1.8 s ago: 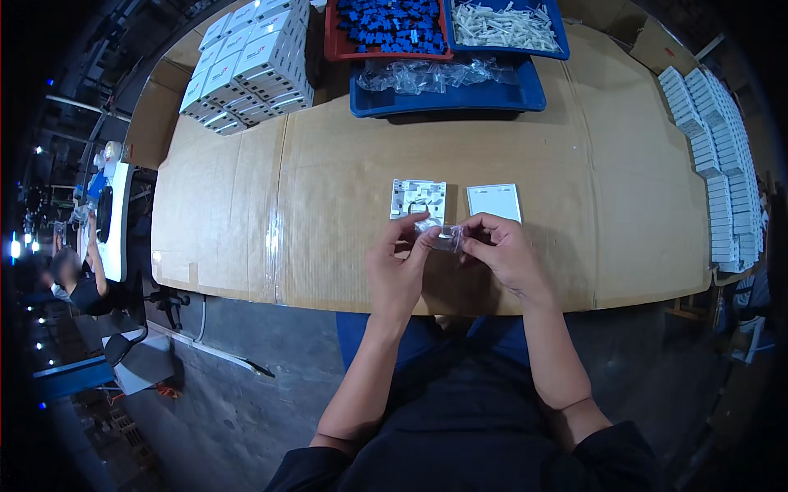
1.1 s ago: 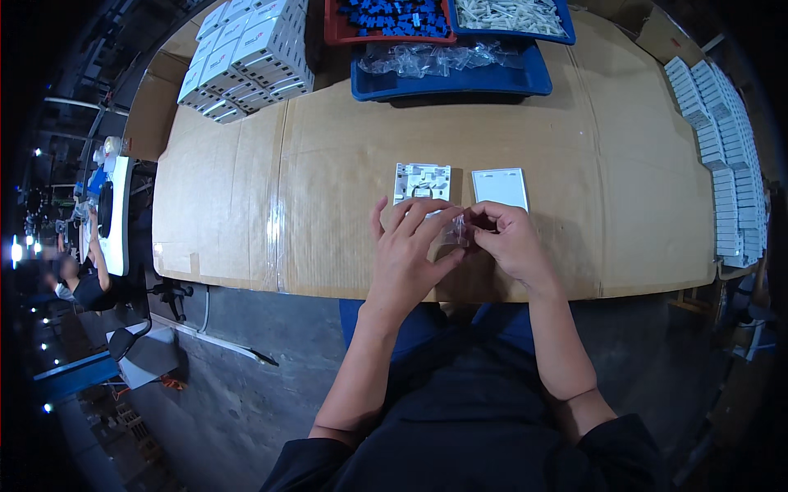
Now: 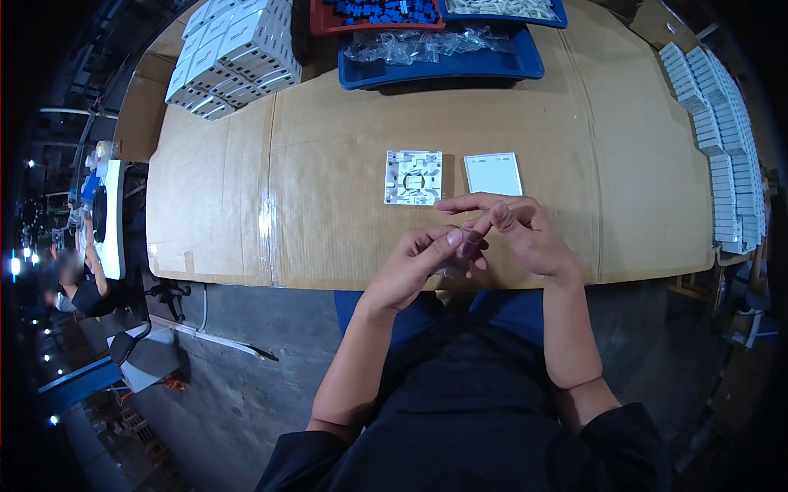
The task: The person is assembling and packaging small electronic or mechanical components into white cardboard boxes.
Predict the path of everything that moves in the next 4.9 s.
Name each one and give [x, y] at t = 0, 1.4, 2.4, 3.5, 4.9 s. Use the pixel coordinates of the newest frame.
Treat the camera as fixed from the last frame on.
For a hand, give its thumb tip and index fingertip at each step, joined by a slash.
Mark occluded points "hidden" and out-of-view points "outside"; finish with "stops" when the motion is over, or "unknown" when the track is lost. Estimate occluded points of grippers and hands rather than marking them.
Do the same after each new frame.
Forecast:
small clear plastic bag: [458, 253] [475, 251] [476, 250] [474, 245] [467, 239]
left hand: [461, 237]/[478, 247] [462, 246]/[494, 236] [467, 240]/[496, 238] [465, 234]/[494, 228] [454, 215]/[489, 225]
right hand: [505, 205]/[466, 242] [529, 1]/outside outside outside [531, 99]/[531, 91]

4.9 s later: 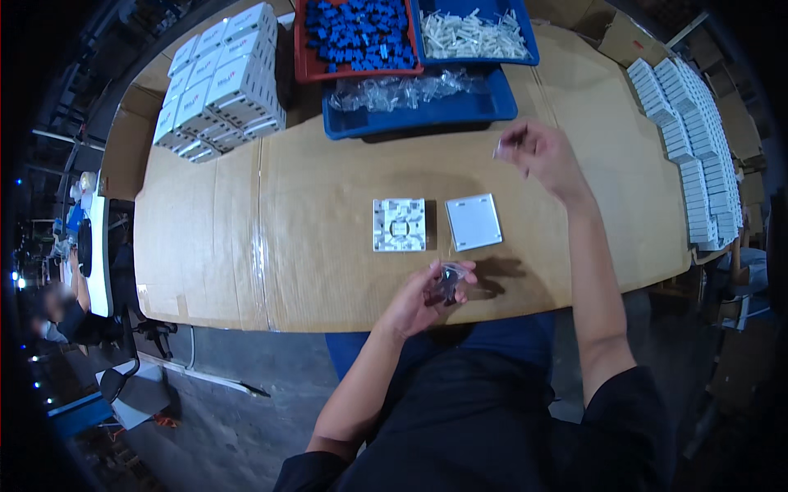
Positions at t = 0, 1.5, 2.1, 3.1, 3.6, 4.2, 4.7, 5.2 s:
white plastic wall plug: hidden hidden hidden [486, 12] [476, 205] [455, 270] hidden hidden
right hand: [501, 148]/[501, 139] [442, 282]/[439, 278] [496, 34]/[486, 29] [493, 21]/[487, 16] [488, 207]/[480, 195] [467, 270]/[463, 261] [463, 272]/[454, 268] [449, 277]/[445, 286]

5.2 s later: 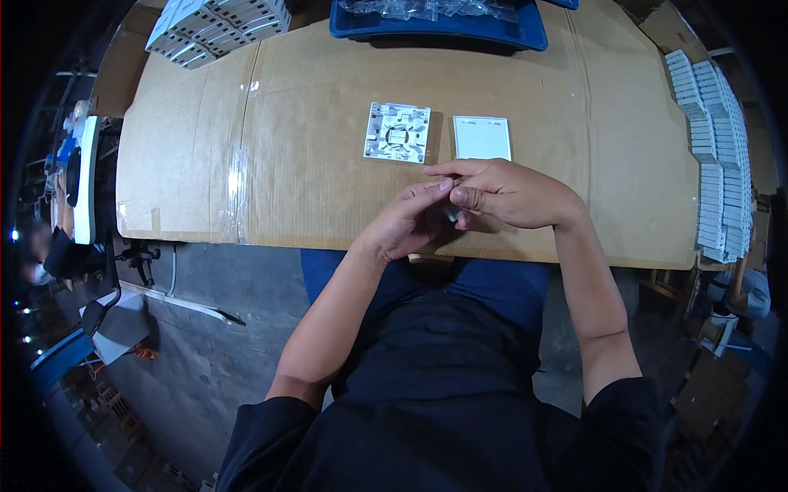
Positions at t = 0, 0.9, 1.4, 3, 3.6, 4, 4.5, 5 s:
small clear plastic bag: [449, 212] [453, 204] [448, 204] [450, 194] [450, 202] stops
right hand: [452, 190]/[444, 205] [468, 181]/[454, 184] outside [478, 172]/[475, 159] [467, 190]/[461, 183] [456, 187]/[448, 189] [499, 109]/[487, 114] outside

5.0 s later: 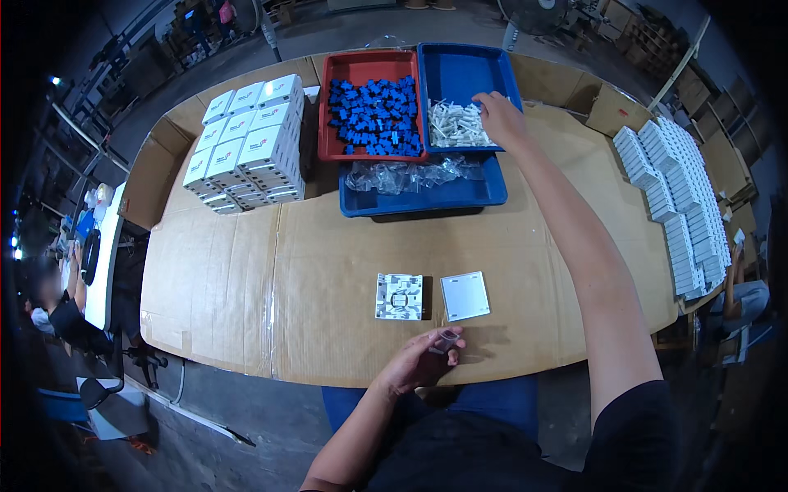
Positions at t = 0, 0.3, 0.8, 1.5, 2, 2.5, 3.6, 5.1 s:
small clear plastic bag: [443, 343] [445, 345] [442, 346] [444, 336] [443, 346] [440, 345] [444, 345] [441, 297]
white plastic wall plug: hidden hidden [487, 88] [453, 322] hidden hidden hidden hidden
left hand: [433, 331]/[460, 330] [434, 334]/[463, 334] [435, 333]/[461, 334] [434, 323]/[461, 326] [436, 326]/[456, 335] [433, 326]/[448, 335] [434, 332]/[460, 334] [414, 279]/[456, 263]
right hand: [489, 111]/[477, 100] [485, 109]/[473, 104] [492, 92]/[494, 86] [461, 321]/[459, 313] [453, 336]/[447, 335] [446, 341]/[440, 342] [513, 106]/[506, 107] [523, 236]/[521, 225]

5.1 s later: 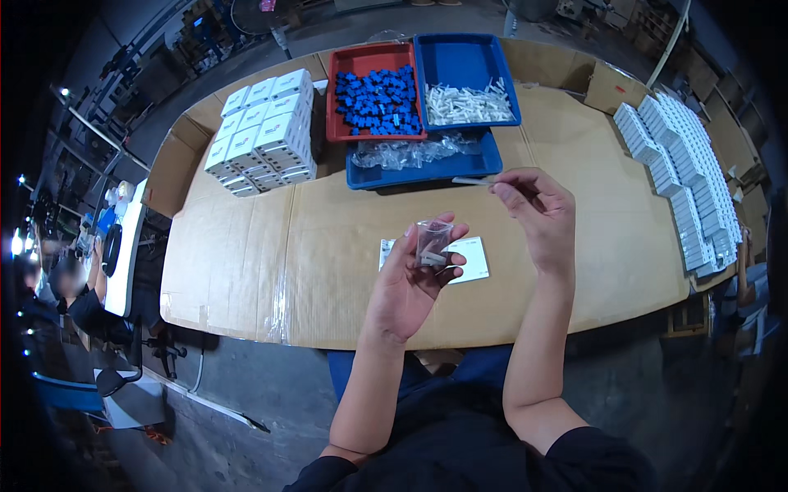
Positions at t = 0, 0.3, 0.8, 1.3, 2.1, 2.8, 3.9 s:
small clear plastic bag: [432, 245] [434, 250] [442, 264] [438, 261] [436, 242] [411, 241] [411, 247]
thin translucent sleeve tube: [472, 181] [467, 221] hidden hidden hidden hidden hidden
left hand: [405, 226]/[446, 214] [415, 232]/[449, 225] [433, 244]/[456, 244] [428, 246]/[453, 241] [430, 244]/[436, 238] [397, 239]/[396, 229] [397, 239]/[396, 233]
right hand: [505, 185]/[503, 175] [494, 223]/[492, 211] [460, 247]/[457, 241] [453, 269]/[445, 256] [449, 244]/[455, 236] [425, 233]/[424, 217] [416, 232]/[415, 229]

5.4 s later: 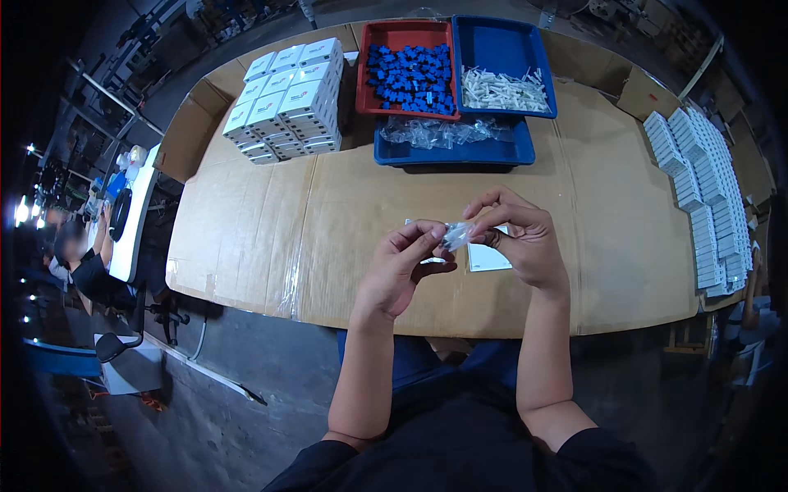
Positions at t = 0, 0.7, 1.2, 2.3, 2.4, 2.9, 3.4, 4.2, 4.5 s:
small clear plastic bag: [454, 236] [457, 227] [450, 223] [438, 224] [440, 220] [447, 225] [427, 244] [425, 252] [425, 254]
left hand: [431, 230]/[447, 231] [442, 231]/[438, 216] [448, 236]/[438, 204] [438, 231]/[432, 210] [436, 231]/[432, 210] [436, 238]/[437, 222] [417, 251]/[419, 240] [411, 271]/[413, 251] [408, 273]/[417, 255]
right hand: [476, 238]/[474, 232] [462, 238]/[458, 200] [458, 231]/[452, 209] [459, 224]/[454, 211] [460, 225]/[453, 213] [463, 232]/[455, 218] [444, 248]/[442, 238] [444, 256]/[444, 254] [446, 256]/[445, 254]

